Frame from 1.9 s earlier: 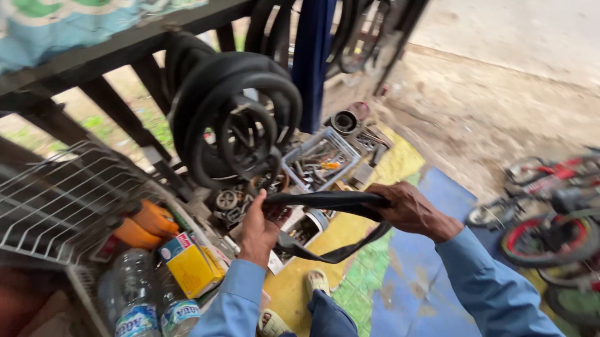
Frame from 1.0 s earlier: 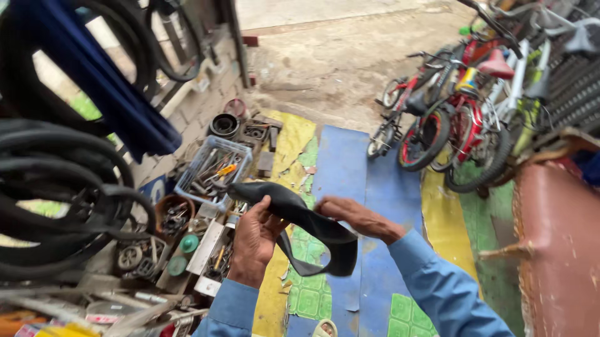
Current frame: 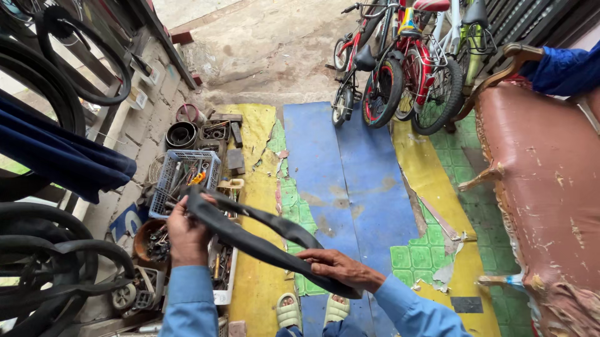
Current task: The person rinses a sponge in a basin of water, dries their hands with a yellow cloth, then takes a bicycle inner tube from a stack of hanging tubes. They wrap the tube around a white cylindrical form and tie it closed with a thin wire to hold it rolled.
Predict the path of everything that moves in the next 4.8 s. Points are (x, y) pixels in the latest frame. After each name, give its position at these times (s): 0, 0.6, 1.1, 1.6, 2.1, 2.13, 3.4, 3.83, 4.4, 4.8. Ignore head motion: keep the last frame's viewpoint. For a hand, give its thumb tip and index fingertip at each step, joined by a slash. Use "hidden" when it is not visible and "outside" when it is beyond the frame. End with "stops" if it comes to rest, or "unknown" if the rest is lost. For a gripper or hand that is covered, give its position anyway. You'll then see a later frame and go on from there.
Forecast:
black rubber inner tube: (258, 245) (314, 260) (341, 244) (339, 220) (341, 234) (342, 234) (353, 237) (354, 237) (329, 229) (337, 229)
left hand: (186, 194)/(203, 193) (299, 235)/(307, 249) (324, 228)/(335, 232) (330, 215)/(337, 219) (326, 207)/(333, 211) (326, 207)/(334, 210) (343, 215)/(348, 219) (351, 213)/(353, 215) (302, 167)/(306, 165) (294, 170)/(308, 176)
right hand: (312, 271)/(297, 261) (318, 257)/(319, 253) (352, 244)/(354, 235) (358, 223)/(359, 226) (347, 226)/(355, 219) (347, 226)/(357, 218) (356, 241)/(363, 231) (357, 246)/(357, 237) (348, 276)/(336, 250) (348, 259)/(345, 243)

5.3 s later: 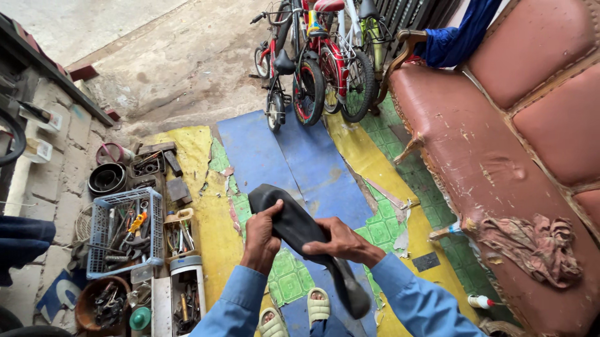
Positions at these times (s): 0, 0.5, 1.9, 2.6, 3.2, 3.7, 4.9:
black rubber inner tube: (300, 229) (313, 205) (304, 216) (310, 220) (305, 220) (301, 234) (345, 301)
left hand: (279, 200)/(278, 200) (289, 201)/(308, 205) (267, 190)/(273, 193) (274, 190)/(281, 191) (285, 188)/(291, 190) (278, 196)/(287, 197) (328, 225)/(340, 238)
right hand: (305, 249)/(303, 237) (319, 214)/(315, 210) (324, 229)/(318, 226) (328, 236)/(319, 230) (329, 245)/(313, 218) (313, 237)/(307, 238) (359, 325)/(352, 307)

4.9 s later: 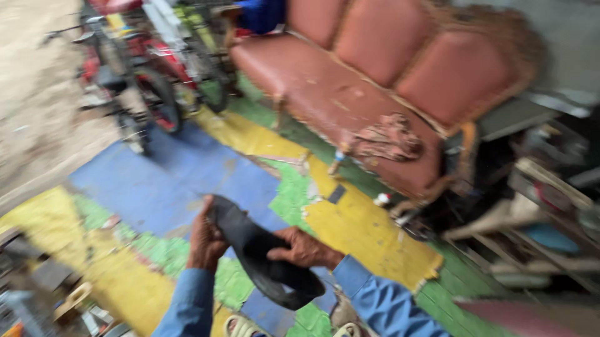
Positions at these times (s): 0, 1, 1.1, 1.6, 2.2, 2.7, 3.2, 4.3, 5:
black rubber inner tube: (255, 248) (437, 257) (441, 258) (429, 256) (440, 251) (458, 237) (447, 251) (408, 257) (401, 246)
left hand: (210, 196)/(228, 202) (440, 271)/(436, 259) (444, 272)/(439, 258) (427, 230)/(428, 241) (430, 233)/(437, 238) (450, 228)/(458, 234) (429, 234)/(437, 244) (402, 251)/(404, 254) (396, 240)/(397, 244)
right hand: (271, 257)/(260, 248) (454, 229)/(438, 230) (456, 232)/(444, 230) (437, 246)/(443, 252) (453, 243)/(448, 247) (468, 238)/(471, 247) (455, 244)/(455, 249) (447, 311)/(448, 315) (440, 299)/(439, 302)

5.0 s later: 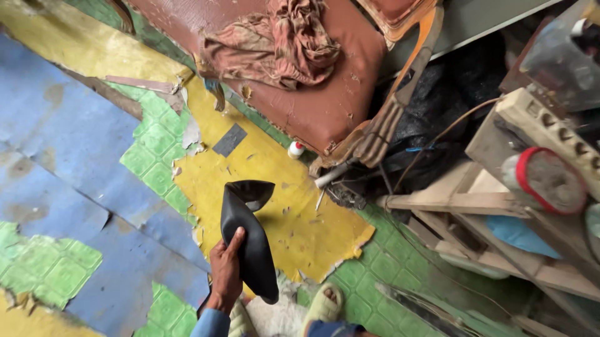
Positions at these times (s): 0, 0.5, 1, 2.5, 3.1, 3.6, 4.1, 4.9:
black rubber inner tube: (250, 242) (265, 213) (277, 209) (281, 216) (279, 219) (280, 218) (276, 222) (246, 229)
white cylindrical pipe: (333, 175) (333, 175) (335, 174) (275, 205) (271, 211) (273, 211) (271, 213) (265, 237)
left hand: (240, 232)/(247, 236) (257, 202)/(262, 207) (261, 194)/(266, 201) (271, 204)/(272, 213) (262, 201)/(270, 216) (266, 202)/(274, 214) (265, 203)/(272, 214) (257, 223)/(282, 232)
right hand: (328, 308)/(329, 309) (319, 196)/(326, 185) (311, 172)/(320, 164) (291, 182)/(288, 177) (280, 216)/(276, 209) (286, 216)/(282, 206) (283, 220)/(272, 198) (268, 229)/(261, 220)

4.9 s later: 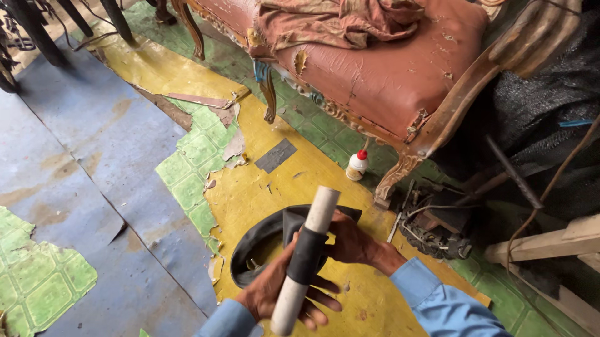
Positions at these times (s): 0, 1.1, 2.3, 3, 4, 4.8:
black rubber inner tube: (277, 243) (277, 248) (258, 221) (250, 216) (243, 223) (242, 226)
white cylindrical pipe: (305, 259) (313, 271) (294, 214) (283, 210) (279, 217) (278, 216)
thin metal blade: (401, 212) (401, 212) (385, 218) (320, 169) hidden hidden
left hand: (295, 234)/(334, 259) (296, 261)/(324, 258) (281, 196)/(299, 207) (269, 191)/(298, 198) (267, 197)/(297, 209) (264, 197)/(290, 208)
right hand: (311, 251)/(302, 231) (318, 261)/(311, 250) (370, 225)/(374, 230) (341, 206)/(341, 204) (323, 198)/(309, 191) (323, 198)/(311, 190)

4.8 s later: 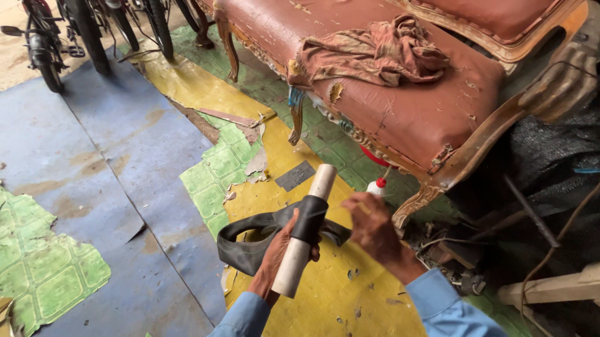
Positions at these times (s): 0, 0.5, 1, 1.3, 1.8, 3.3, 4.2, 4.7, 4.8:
black rubber inner tube: (270, 236) (263, 238) (253, 240) (253, 242) (259, 244) (292, 256) (284, 255) (269, 251) (266, 255)
white cylindrical pipe: (305, 230) (311, 232) (308, 228) (309, 230) (307, 230) (321, 265) (314, 257) (302, 242) (301, 241)
thin metal blade: hidden hidden (314, 232) (329, 211) (351, 181) (371, 218) (351, 228) (339, 234) (332, 238)
left hand: (293, 211)/(317, 225) (298, 212)/(318, 236) (297, 211)/(312, 233) (299, 212)/(311, 233) (294, 211)/(318, 221) (313, 240)/(339, 253) (305, 232)/(330, 251) (296, 231)/(315, 242) (295, 234)/(312, 242)
right hand: (351, 217)/(342, 207) (350, 215)/(342, 208) (344, 227)/(332, 219) (347, 223)/(336, 214) (320, 223)/(327, 208) (335, 258)/(323, 231) (330, 246)/(326, 214) (332, 236)/(329, 228) (331, 239)/(326, 232)

